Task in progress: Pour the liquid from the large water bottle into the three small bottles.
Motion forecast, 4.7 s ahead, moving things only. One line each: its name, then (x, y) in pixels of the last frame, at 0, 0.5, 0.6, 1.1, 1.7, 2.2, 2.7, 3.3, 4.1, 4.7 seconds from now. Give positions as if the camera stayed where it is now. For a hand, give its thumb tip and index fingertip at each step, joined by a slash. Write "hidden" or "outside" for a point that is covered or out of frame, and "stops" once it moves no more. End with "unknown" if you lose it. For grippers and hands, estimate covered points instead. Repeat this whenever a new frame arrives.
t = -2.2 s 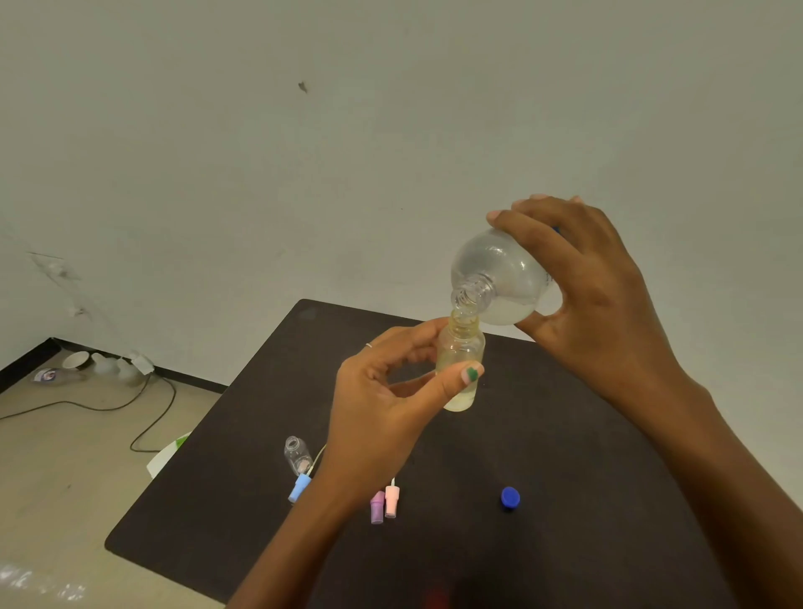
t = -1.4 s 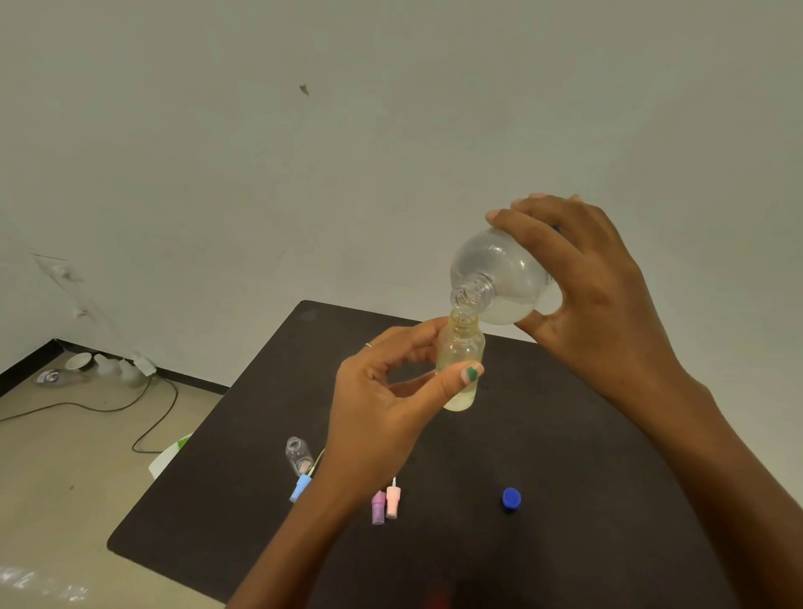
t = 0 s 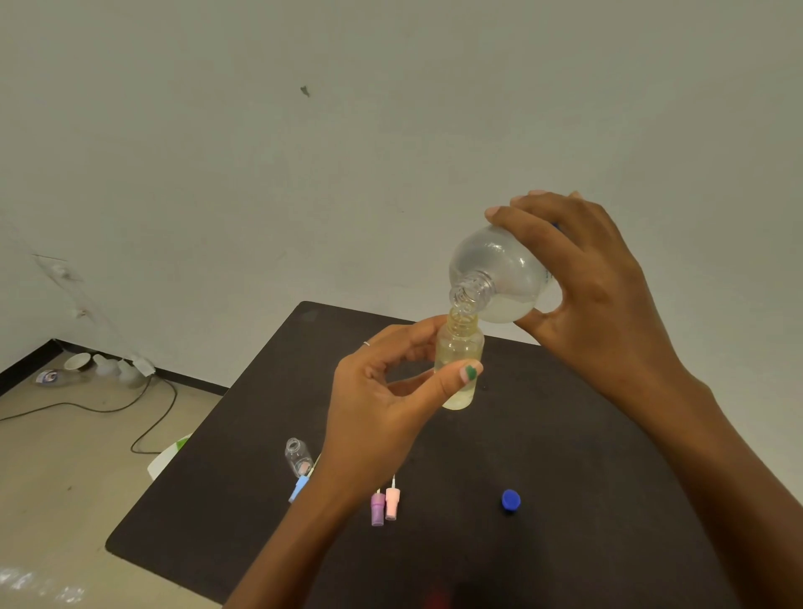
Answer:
right hand: (497, 292)/(497, 214) (496, 291)/(497, 214) (495, 293)/(497, 214) (495, 292)/(496, 215) (495, 291)/(496, 212) (495, 292)/(496, 213) (495, 290)/(497, 211) (494, 289)/(497, 211) (497, 288)/(499, 209) (483, 311)/(495, 233)

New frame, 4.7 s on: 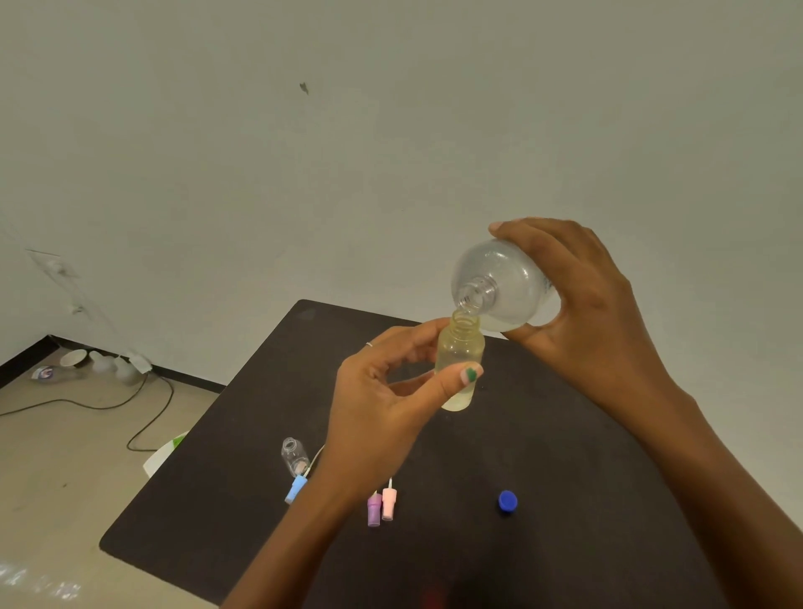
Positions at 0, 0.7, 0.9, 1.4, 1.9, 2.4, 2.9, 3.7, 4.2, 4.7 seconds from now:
large clear water bottle: (504, 285) (517, 332) (513, 352) (521, 366) (516, 371) (498, 373) (488, 372) (483, 321) (487, 313) (492, 306)
small pale clear bottle: (459, 362) (452, 407) (449, 441) (440, 465) stops
small yellow bottle: hidden (362, 474) (362, 474) (362, 474) (362, 474) (362, 474) (363, 467) (423, 382) (432, 374) (434, 373)
left hand: (471, 367)/(465, 316) (462, 418)/(453, 383) (456, 450)/(450, 424) (442, 480)/(435, 454) (439, 486)/(419, 442) (365, 501)/(343, 485) (372, 475)/(363, 453) (444, 394)/(431, 340) (455, 384)/(447, 333) (456, 380)/(448, 333)
right hand: (483, 312)/(495, 233) (483, 367)/(511, 295) (482, 384)/(509, 317) (492, 395)/(516, 334) (487, 400)/(512, 339) (468, 405)/(492, 339) (460, 409)/(481, 343) (459, 357)/(477, 280) (469, 349)/(481, 266) (480, 336)/(484, 257)

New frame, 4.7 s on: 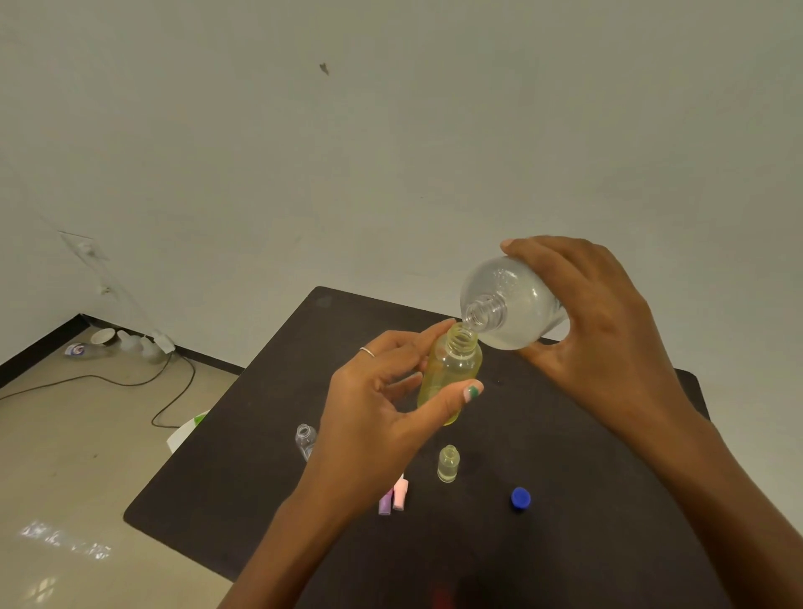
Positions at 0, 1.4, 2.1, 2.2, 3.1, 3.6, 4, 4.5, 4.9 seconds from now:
large clear water bottle: (514, 303) (518, 281) (520, 278) (520, 276) stops
small yellow bottle: (450, 373) (455, 362) (457, 359) stops
right hand: (501, 333)/(508, 251) (512, 308)/(511, 226) (516, 298)/(516, 221) (517, 298)/(515, 221) stops

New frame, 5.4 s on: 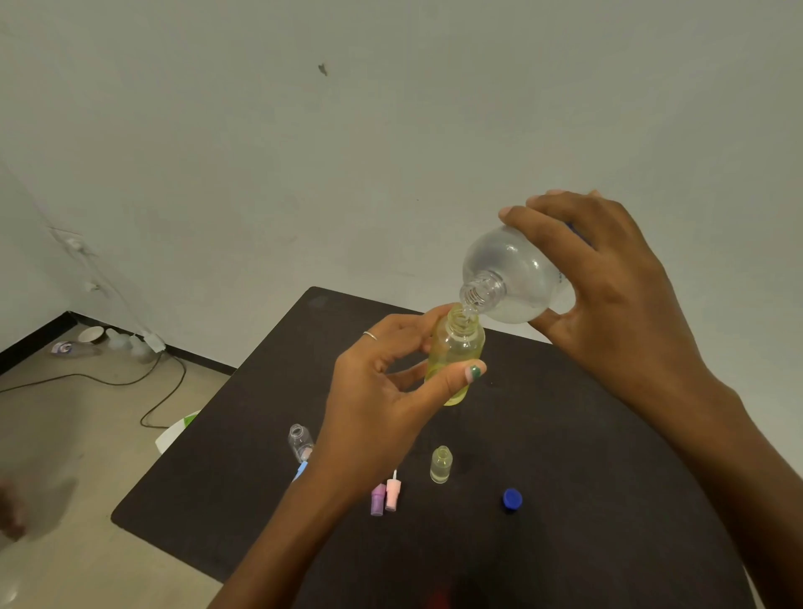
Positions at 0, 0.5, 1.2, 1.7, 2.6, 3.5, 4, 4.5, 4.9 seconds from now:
large clear water bottle: (517, 272) (522, 272) (530, 272) stops
small yellow bottle: (454, 354) (459, 354) (465, 353) stops
left hand: (478, 365)/(472, 317) (480, 365)/(476, 318) (487, 366)/(483, 317) (489, 362)/(486, 318) (492, 363)/(490, 314) (489, 365)/(487, 316) stops
right hand: (519, 295)/(512, 218) (523, 296)/(517, 217) (529, 293)/(527, 214) (529, 293)/(528, 213) (531, 294)/(530, 212) (531, 297)/(529, 213) (530, 294)/(531, 213) (535, 291)/(532, 211) (535, 288)/(530, 211)

